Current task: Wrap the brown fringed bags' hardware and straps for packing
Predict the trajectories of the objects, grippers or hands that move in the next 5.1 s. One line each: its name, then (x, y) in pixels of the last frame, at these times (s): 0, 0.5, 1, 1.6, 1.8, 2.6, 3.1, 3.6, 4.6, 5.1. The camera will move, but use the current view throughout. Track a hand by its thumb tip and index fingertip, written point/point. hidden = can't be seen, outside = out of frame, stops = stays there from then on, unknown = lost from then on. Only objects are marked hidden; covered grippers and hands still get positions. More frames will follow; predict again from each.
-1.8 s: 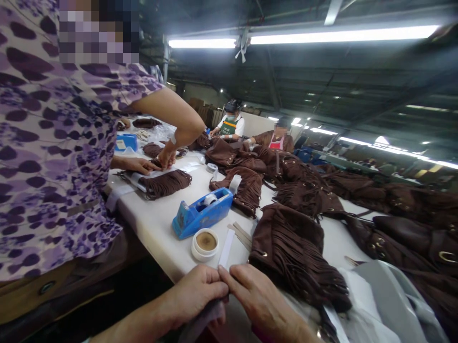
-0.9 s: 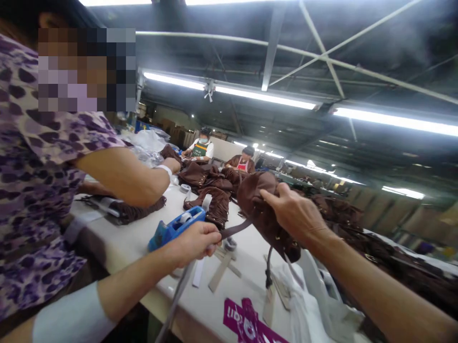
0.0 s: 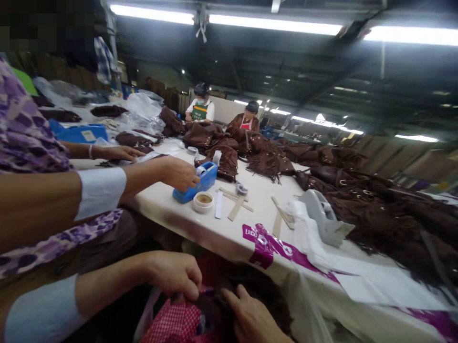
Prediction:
brown fringed bag: (254, 293) (237, 276) (241, 280) (253, 289) (255, 287) (252, 287) (256, 298) (259, 305) (273, 307) (273, 307)
translucent white strap sleeve: (150, 310) (168, 285) (184, 292) (199, 281) (192, 289) (174, 300) (181, 299) (198, 302) (235, 303) (350, 335)
left hand: (194, 299)/(189, 300) (183, 275)/(194, 276) (193, 278)/(199, 277) (199, 277)/(201, 270) (186, 303)/(185, 296) (167, 303)/(157, 314) (178, 298)/(167, 308) (202, 306)/(194, 316) (239, 269)/(240, 279) (218, 271)/(219, 279)
right hand: (247, 329)/(225, 295) (197, 275)/(205, 296) (193, 283)/(193, 295) (202, 286)/(198, 265) (196, 296)/(192, 267) (195, 307)/(200, 320) (217, 320)/(199, 288) (218, 305)/(207, 290) (235, 303)/(215, 317) unknown

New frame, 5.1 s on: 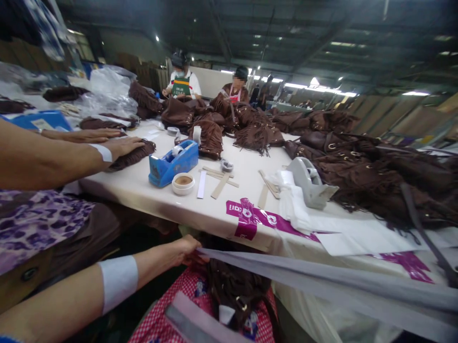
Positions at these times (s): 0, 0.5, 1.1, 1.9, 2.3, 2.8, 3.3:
translucent white strap sleeve: (322, 284) (302, 222) (341, 233) (404, 293) (383, 280) outside (391, 264)
left hand: (204, 249)/(204, 256) (206, 235)/(199, 242) (271, 179)/(274, 186) (341, 253)/(377, 260) (303, 216)/(308, 225) (374, 271)/(352, 276) (395, 255)/(370, 294)

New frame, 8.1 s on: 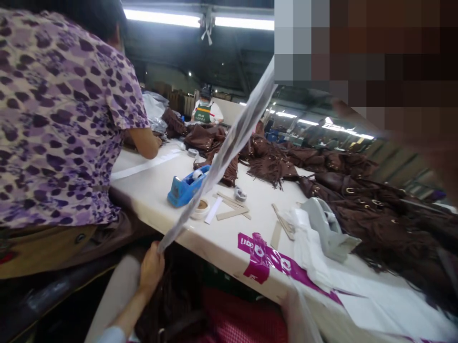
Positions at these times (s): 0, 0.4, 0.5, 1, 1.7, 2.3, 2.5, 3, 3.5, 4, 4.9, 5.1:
translucent white strap sleeve: (225, 152) (268, 183) (282, 173) (288, 126) (284, 137) (251, 189) (243, 183) (249, 221) (239, 146) (248, 168) (216, 183) (220, 191)

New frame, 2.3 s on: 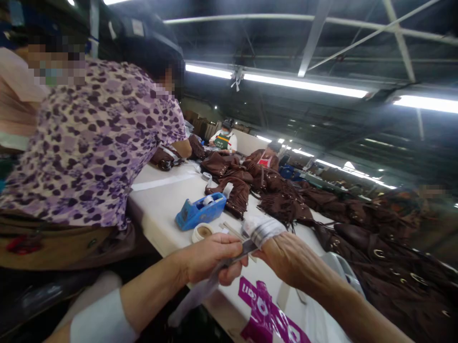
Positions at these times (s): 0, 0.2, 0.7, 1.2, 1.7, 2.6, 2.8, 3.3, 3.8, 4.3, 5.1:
translucent white strap sleeve: (263, 232) (256, 223) (259, 268) (257, 189) (262, 209) (229, 217) (232, 226) (239, 225) (255, 217) (274, 243) (265, 268)
left hand: (249, 244)/(245, 263) (246, 249)/(242, 258) (219, 290)/(219, 262) (221, 238)/(226, 231) (227, 255)/(221, 264) (198, 279)/(192, 253) (197, 270)/(202, 258) (210, 249)/(214, 244) (227, 229)/(232, 231) (231, 227)/(234, 238) (241, 246)/(248, 245)
right hand: (253, 250)/(251, 246) (256, 238)/(255, 247) (249, 267)/(281, 288) (262, 175)/(253, 192) (263, 202)/(255, 221) (228, 205)/(224, 218) (234, 211)/(229, 223) (243, 209)/(231, 207) (258, 202)/(246, 195) (290, 223)/(262, 215) (268, 249)/(262, 245)

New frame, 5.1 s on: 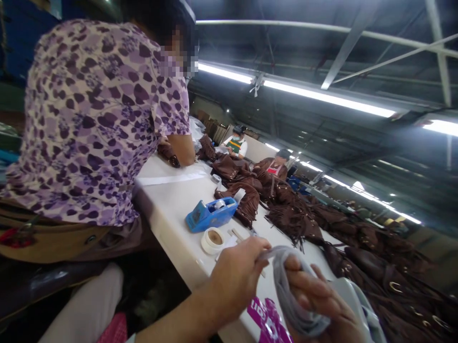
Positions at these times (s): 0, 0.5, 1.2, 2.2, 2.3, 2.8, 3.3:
translucent white strap sleeve: (295, 291) (299, 303) (261, 266) (268, 320) (272, 304) (267, 286) (284, 295)
left hand: (264, 261)/(272, 261) (258, 274)/(261, 282) (238, 292)/(239, 311) (224, 307)/(223, 310) (230, 313)/(228, 297) (204, 288)/(208, 277) (214, 278)/(209, 283)
right hand: (302, 271)/(292, 264) (328, 304)/(303, 281) (252, 285)/(246, 274) (253, 313)/(282, 342) (261, 294)/(289, 329) (255, 261)/(265, 302) (279, 263)/(292, 309)

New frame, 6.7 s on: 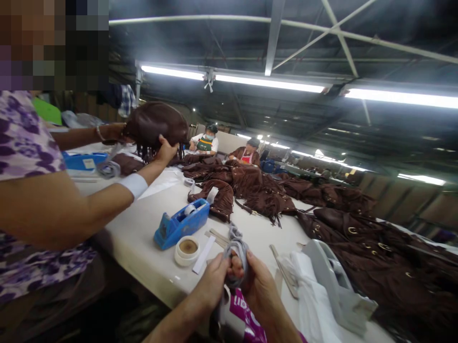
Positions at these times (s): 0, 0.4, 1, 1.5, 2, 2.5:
translucent white strap sleeve: (236, 262) (225, 258) (216, 261) stops
left hand: (229, 257)/(233, 258) (216, 263)/(220, 255) (211, 266)/(211, 251) (215, 266)/(215, 253) (216, 273)/(221, 256) (218, 260)/(224, 250)
right hand: (248, 250)/(234, 255) (228, 255)/(218, 252) (214, 267)/(203, 259) (217, 270)/(207, 263) (218, 272)/(209, 258) (222, 265)/(210, 258)

